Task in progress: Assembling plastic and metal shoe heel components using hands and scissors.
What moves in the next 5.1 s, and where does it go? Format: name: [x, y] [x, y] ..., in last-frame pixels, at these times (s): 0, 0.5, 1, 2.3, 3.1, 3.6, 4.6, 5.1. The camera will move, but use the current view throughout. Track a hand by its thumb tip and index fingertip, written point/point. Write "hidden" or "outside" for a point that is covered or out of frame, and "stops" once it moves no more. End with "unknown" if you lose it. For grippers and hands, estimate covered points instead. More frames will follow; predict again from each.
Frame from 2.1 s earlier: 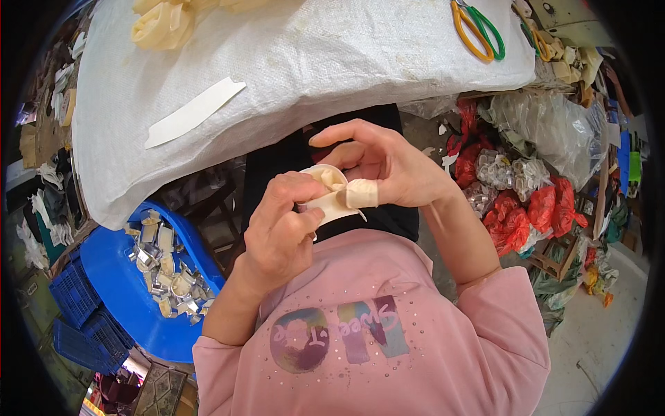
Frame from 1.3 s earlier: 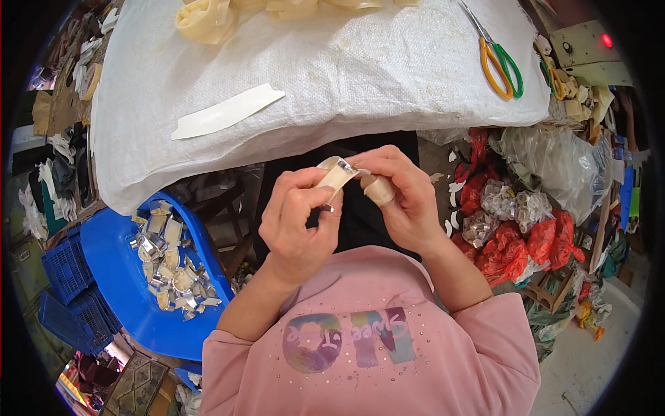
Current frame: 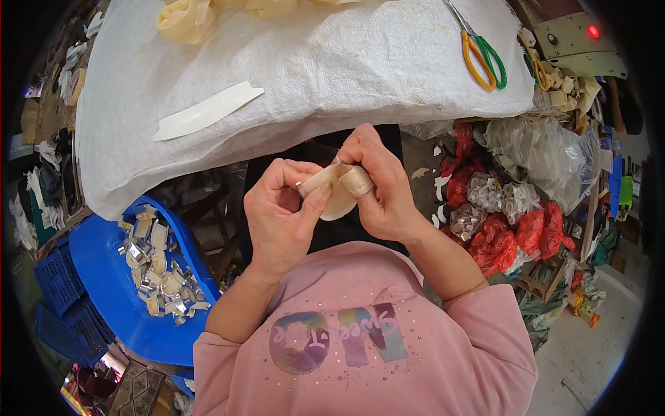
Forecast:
cream plastic heel with silver wrap: [331, 191] [343, 201] [339, 189] [334, 201] [323, 209] [310, 191] [306, 176] [303, 179]
left hand: [329, 188]/[315, 187] [339, 191]/[325, 188] [338, 198]/[325, 188] [323, 182]/[328, 155] [280, 175]/[295, 129] [281, 163]/[284, 129] [308, 186]/[290, 127] [243, 175]/[286, 126]
right hand: [350, 177]/[340, 164] [342, 168]/[355, 172] [350, 170]/[332, 150] [336, 227]/[344, 158] [311, 167]/[300, 170] [315, 185]/[297, 145] [335, 167]/[302, 140] [338, 157]/[328, 115]

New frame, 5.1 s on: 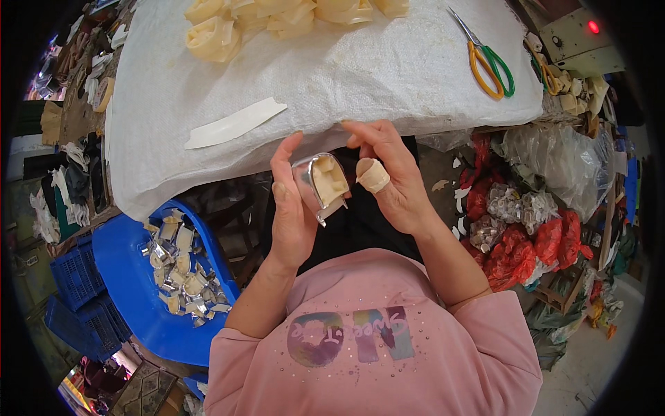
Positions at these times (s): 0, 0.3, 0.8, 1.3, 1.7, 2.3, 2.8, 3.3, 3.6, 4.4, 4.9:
cream plastic heel with silver wrap: [322, 185] [337, 200] [321, 182] [332, 180] [344, 199] [346, 192] [338, 181] [341, 177] [341, 176] [315, 162] [314, 158]
left hand: [269, 179]/[307, 138] [321, 186]/[317, 146] [282, 172]/[292, 129] [354, 204]/[324, 152] [346, 213]/[345, 166] [357, 200]/[334, 170] [349, 186]/[323, 162] [349, 183]/[332, 150] [347, 185]/[335, 158] [330, 181]/[306, 139] [301, 178]/[315, 140]
right hand: [353, 164]/[344, 127] [336, 174]/[343, 176] [345, 174]/[335, 143] [347, 180]/[344, 154] [350, 181]/[354, 179] [355, 161]/[343, 163] [355, 159]/[340, 144] [366, 161]/[338, 144] [348, 179]/[345, 144] [405, 263]/[364, 245] outside

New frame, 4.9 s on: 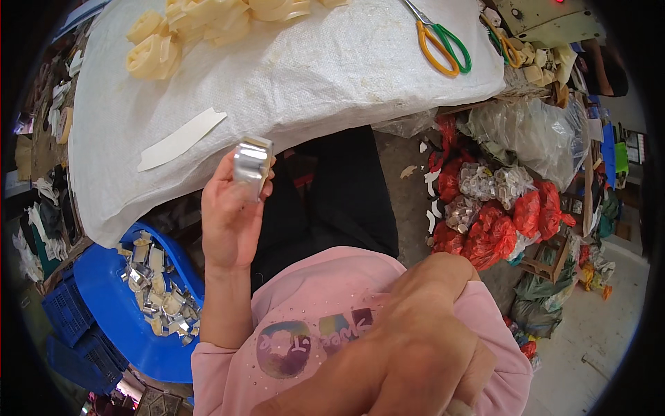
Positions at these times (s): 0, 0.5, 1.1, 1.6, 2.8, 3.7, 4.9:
cream plastic heel with silver wrap: [253, 166] [249, 162] [257, 157] [258, 155] [289, 108] [283, 110] [284, 108]
scissors with green and yellow handles: [435, 34] [435, 34] [435, 34] [431, 34] [401, 147] [384, 108] [385, 54]
left hand: [239, 189]/[253, 146] [212, 171]/[244, 131] [220, 165]/[254, 123] [240, 175]/[250, 119] [276, 134]/[284, 87] [269, 133]/[277, 87] [280, 134]/[277, 86]
right hand: outside outside outside [452, 67]/[456, 53] [382, 177]/[386, 135] [394, 153]/[395, 96] [363, 45]/[357, 18]

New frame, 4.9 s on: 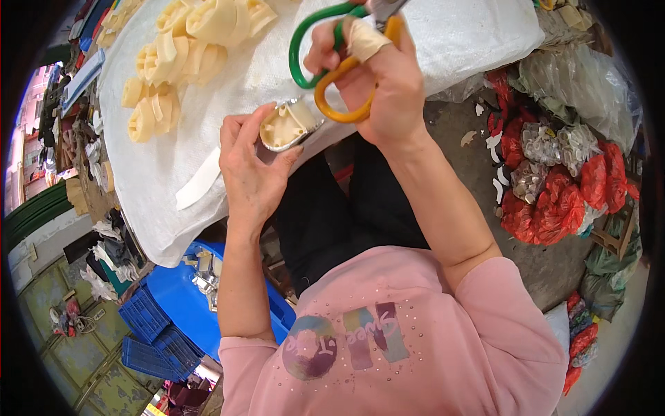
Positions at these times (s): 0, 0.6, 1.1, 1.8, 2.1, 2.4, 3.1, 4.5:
cream plastic heel with silver wrap: [288, 124] [284, 113] [281, 111] [278, 110] [284, 108] [287, 115] [223, 308] hidden
scissors with green and yellow handles: [351, 47] [400, 55] [338, 73] [227, 100] [263, 64] outside [182, 29] [182, 29]
curved white-backed silver strip: [198, 181] [198, 181] [198, 181] [198, 181] [198, 181] [198, 181] [198, 181] [195, 197]
left hand: [293, 150]/[272, 105] [292, 136]/[263, 102] [289, 136]/[263, 100] [286, 128]/[262, 91] [293, 130]/[265, 94] [297, 138]/[265, 104] [231, 307]/[213, 313] [199, 188]/[219, 155]
right hand: [327, 42]/[312, 9] [419, 47]/outside [369, 55]/[354, 11] [327, 74]/[307, 30] [352, 60]/[347, 16] outside [306, 68]/[284, 44] [238, 206]/[221, 200]

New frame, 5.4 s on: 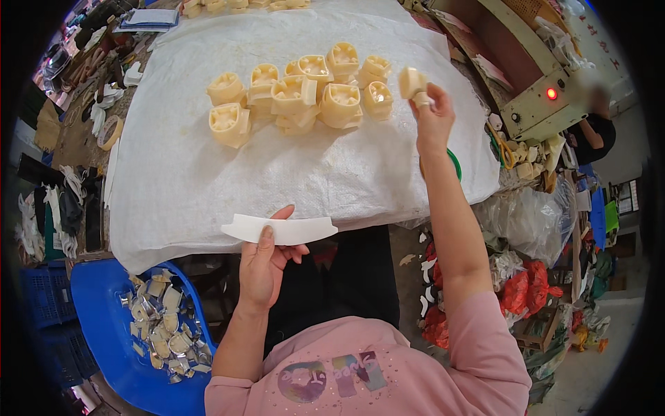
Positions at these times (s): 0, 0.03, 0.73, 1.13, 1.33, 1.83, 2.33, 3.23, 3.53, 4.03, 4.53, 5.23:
curved white-backed silver strip: [281, 230] [278, 231] [293, 219] [282, 210] [287, 211] [278, 226] [274, 237] [282, 262] [285, 265] [279, 270] [297, 259] [310, 263]
cream plastic heel block: [412, 82] [418, 83] [376, 130] [398, 125] [387, 128] [396, 152] [405, 172] [325, 279] [327, 277] [319, 271] [316, 263] [321, 265]
left hand: [263, 225]/[286, 208] [263, 226]/[286, 209] [285, 215]/[307, 200] [271, 205]/[296, 190] [278, 208]/[302, 193] [260, 222]/[285, 206] [256, 235]/[280, 216] [279, 263]/[306, 238] [284, 264]/[309, 239] [280, 267]/[306, 242] [274, 264]/[287, 249] [295, 264]/[306, 256]
right hand: [411, 94]/[418, 83] [419, 93]/[428, 83] [385, 144]/[375, 126] [407, 129]/[402, 114] [402, 137]/[384, 120] [413, 160]/[392, 140] [417, 181]/[411, 154] [336, 268]/[337, 268] [336, 268]/[339, 266] [326, 267]/[326, 256] [333, 274]/[320, 265] [333, 277]/[325, 274]

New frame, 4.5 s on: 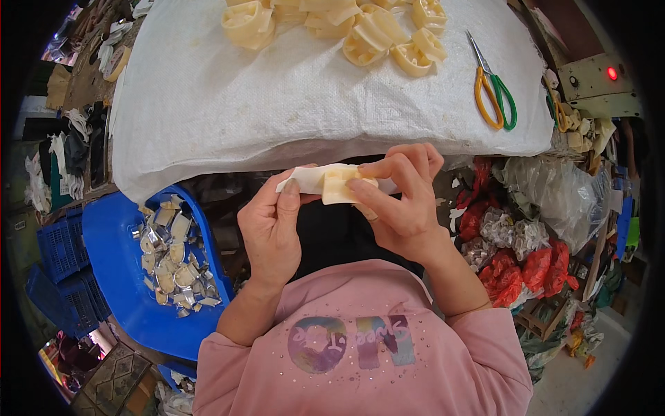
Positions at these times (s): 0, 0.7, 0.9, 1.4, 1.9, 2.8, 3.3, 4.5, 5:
curved white-backed silver strip: [320, 178] [336, 186] [338, 185] [334, 194] [339, 194] [346, 198] [353, 210] [370, 187] [360, 189]
cream plastic heel block: [344, 185] [349, 190] [349, 188] [345, 198] [344, 205] [356, 213] [360, 223] [357, 204] [365, 203]
left hand: [290, 182]/[309, 165] [318, 185]/[332, 178] [328, 190]/[330, 178] [322, 196]/[357, 186] [336, 193]/[360, 193] [344, 206]/[339, 196] [360, 212]/[344, 216] [347, 217]/[352, 219] [353, 221]/[356, 220]
right hand: [364, 202]/[350, 187] [363, 207]/[354, 201] [357, 207]/[352, 200] [359, 214]/[346, 200] [363, 217]/[350, 208] [371, 217]/[357, 202] [373, 223]/[359, 215] [404, 195]/[387, 187] [394, 203]/[378, 191]

